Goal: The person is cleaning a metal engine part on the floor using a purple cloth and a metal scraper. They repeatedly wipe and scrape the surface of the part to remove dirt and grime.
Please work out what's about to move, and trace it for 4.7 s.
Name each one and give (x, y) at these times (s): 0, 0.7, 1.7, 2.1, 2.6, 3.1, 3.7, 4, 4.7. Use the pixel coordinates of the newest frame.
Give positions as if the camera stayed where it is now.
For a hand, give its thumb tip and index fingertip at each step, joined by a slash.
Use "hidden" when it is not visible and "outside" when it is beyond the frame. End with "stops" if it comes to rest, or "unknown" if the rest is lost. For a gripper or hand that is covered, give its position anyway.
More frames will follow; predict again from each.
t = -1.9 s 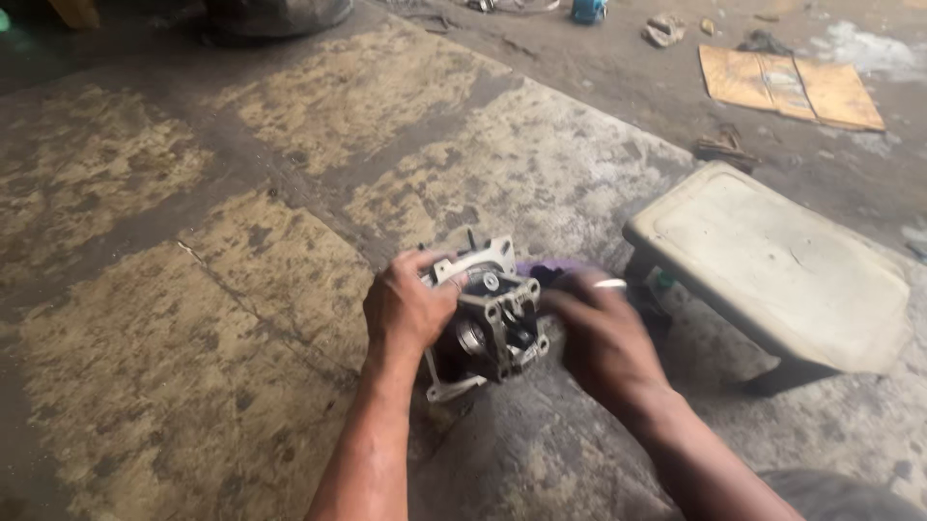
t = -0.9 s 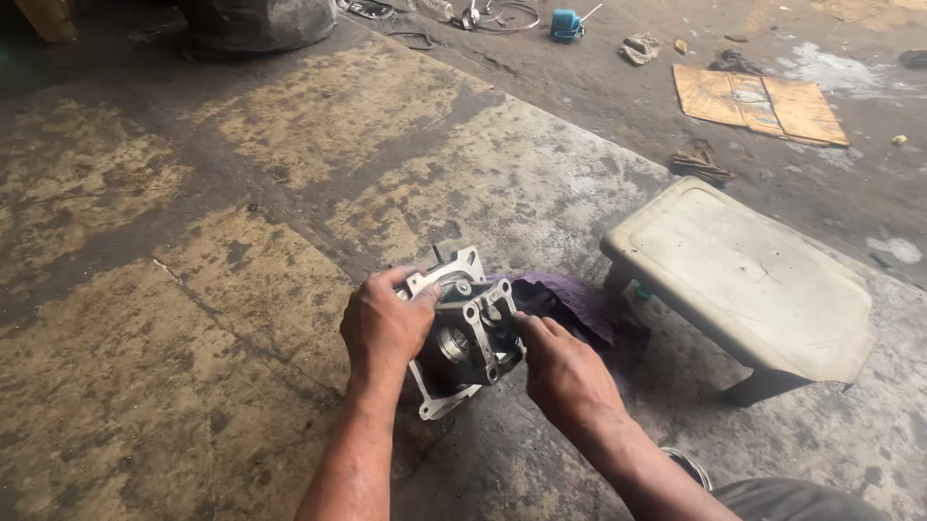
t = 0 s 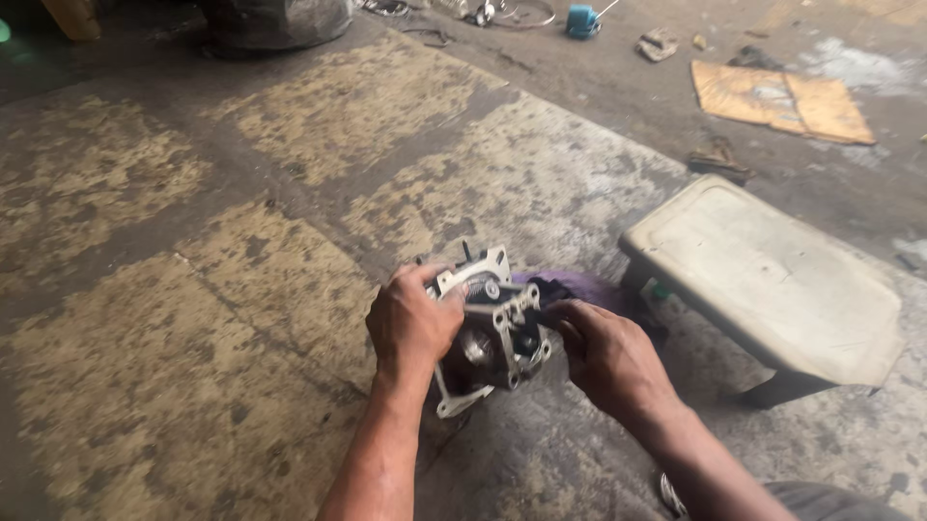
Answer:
flat metal scraper: hidden hidden (541, 322) (533, 335) (533, 342) (535, 332) (525, 313) (544, 307) (563, 309)
right hand: (554, 332)/(539, 319) (570, 295)/(564, 279) (559, 303)/(553, 285) (578, 311)/(559, 293) (573, 310)/(554, 295) (574, 301)/(557, 290) (548, 314)/(543, 305) (568, 296)/(566, 295) (559, 321)/(563, 275)

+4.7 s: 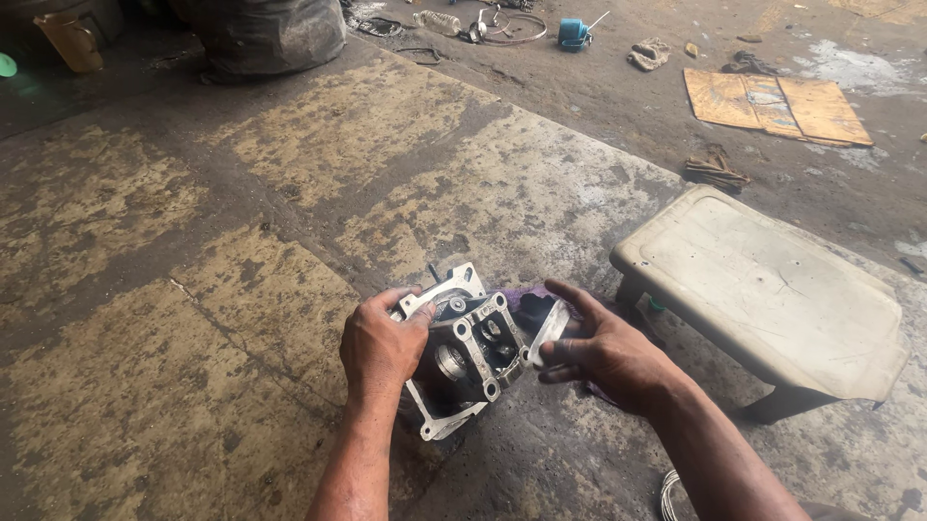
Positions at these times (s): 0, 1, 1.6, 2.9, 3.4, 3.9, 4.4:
flat metal scraper: (549, 331) (515, 366) (555, 305) (512, 349) hidden hidden hidden
right hand: (544, 345)/(549, 295) (527, 324)/(530, 318) (557, 303)/(555, 295) (547, 331)/(544, 299) (550, 317)/(545, 341) (538, 345)/(550, 334) (538, 352)/(529, 356)

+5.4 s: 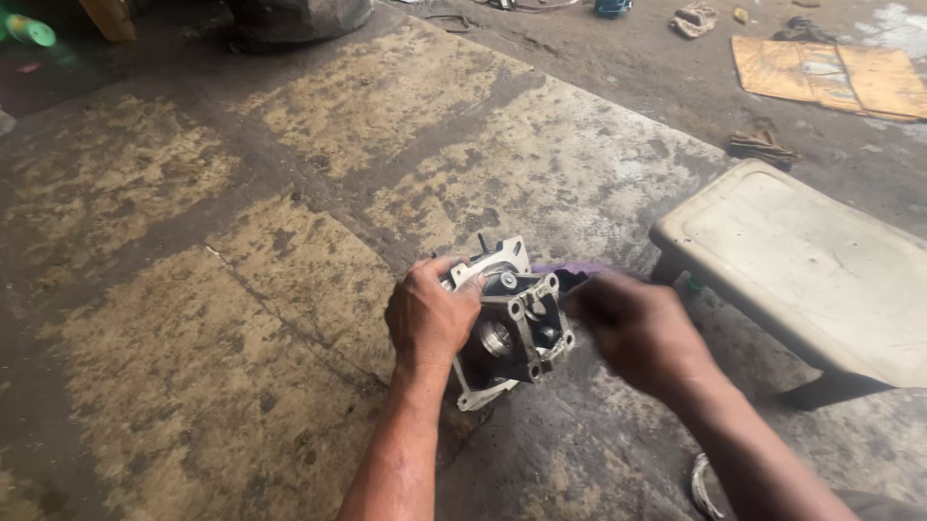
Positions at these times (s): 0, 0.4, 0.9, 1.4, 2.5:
left hand: (479, 282)/(461, 266) (479, 285)/(464, 266) (481, 286)/(465, 264) (484, 286)/(467, 265) (499, 281)/(482, 257)
right hand: (575, 313)/(573, 306) (575, 344)/(563, 352) (657, 386)/(646, 376) (870, 374)/(866, 346) (575, 332)/(582, 343)

